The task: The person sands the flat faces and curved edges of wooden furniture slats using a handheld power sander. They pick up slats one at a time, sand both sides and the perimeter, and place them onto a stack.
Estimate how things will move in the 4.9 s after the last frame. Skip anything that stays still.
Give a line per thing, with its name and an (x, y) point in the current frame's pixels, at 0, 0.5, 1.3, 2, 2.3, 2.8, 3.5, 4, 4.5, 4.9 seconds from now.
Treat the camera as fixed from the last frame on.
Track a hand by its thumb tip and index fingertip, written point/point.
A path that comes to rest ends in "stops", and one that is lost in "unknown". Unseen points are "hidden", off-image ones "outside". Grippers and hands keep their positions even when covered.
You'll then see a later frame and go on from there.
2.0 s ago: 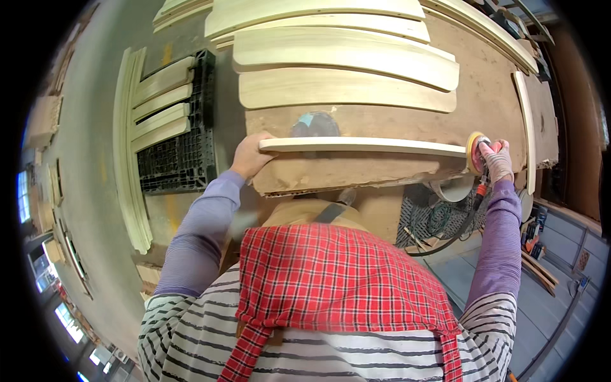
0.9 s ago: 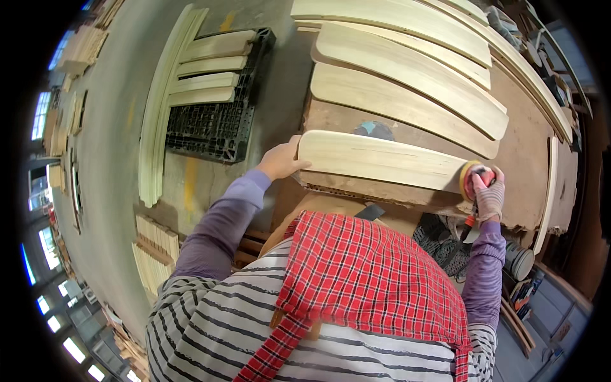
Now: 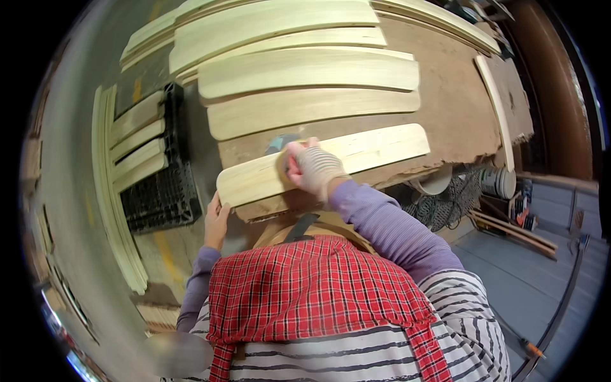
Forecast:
wooden slat with rounded corners: (329, 160) (344, 163) (350, 161) (356, 154) (357, 156) (353, 156) (340, 165) (340, 165) (340, 165) (345, 162)
red and yellow power sander: (296, 164) (416, 149) (387, 145) (346, 146) (430, 139) (422, 139) (401, 151) (240, 185) (252, 184) (348, 149)
left hand: (230, 203)/(224, 189) (241, 192)/(235, 176) (317, 152)/(316, 148) (311, 150)/(309, 146) (311, 149)/(308, 147) (310, 149)/(305, 148) (218, 187)/(218, 179) (228, 198)/(233, 189) (189, 198)/(190, 192) (279, 161)/(281, 151)
right hand: (296, 174)/(297, 162) (418, 142)/(421, 140) (385, 144)/(386, 135) (340, 141)/(345, 136) (432, 133)/(433, 129) (425, 135)/(428, 128) (402, 141)/(411, 136) (239, 187)/(242, 175) (247, 183)/(251, 174) (343, 151)/(351, 137)

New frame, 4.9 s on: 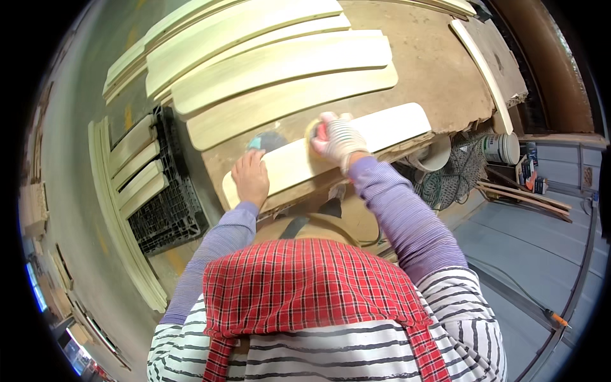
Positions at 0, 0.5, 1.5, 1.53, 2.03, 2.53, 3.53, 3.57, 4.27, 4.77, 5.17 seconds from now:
wooden slat with rounded corners: (327, 150) (328, 155) (334, 142) (336, 143) (334, 141) (334, 146) (337, 140) (337, 140) (337, 155) (339, 153) (341, 152)
red and yellow power sander: (324, 137) (389, 116) (402, 108) (411, 109) (333, 141) (418, 213) (403, 220) (404, 220) (406, 166) (338, 165) (423, 120)
left hand: (260, 162)/(260, 152) (260, 167)/(261, 158) (282, 189)/(277, 146) (281, 189)/(276, 146) (291, 189)/(286, 147) (290, 188)/(290, 148) (284, 179)/(290, 149) (284, 178)/(291, 149) (296, 155)/(294, 149) (289, 155)/(284, 158) (289, 155)/(286, 156)
right hand: (318, 139)/(325, 124) (387, 110)/(397, 102) (406, 107)/(405, 95) (409, 106)/(409, 97) (331, 128)/(331, 127) (420, 212)/(434, 202) (403, 221)/(418, 209) (403, 221)/(418, 209) (408, 168)/(424, 154) (332, 171)/(337, 162) (420, 117)/(430, 111)

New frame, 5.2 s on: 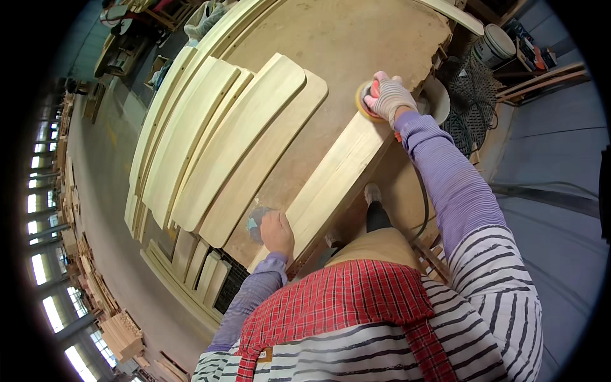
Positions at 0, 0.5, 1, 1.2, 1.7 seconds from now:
red and yellow power sander: (374, 100) (387, 132) (388, 114) (343, 149) (360, 154)
right hand: (368, 100)/(376, 85) (384, 139)/(392, 122) (384, 118)/(390, 106) (344, 151)/(350, 140) (355, 159)/(357, 152)

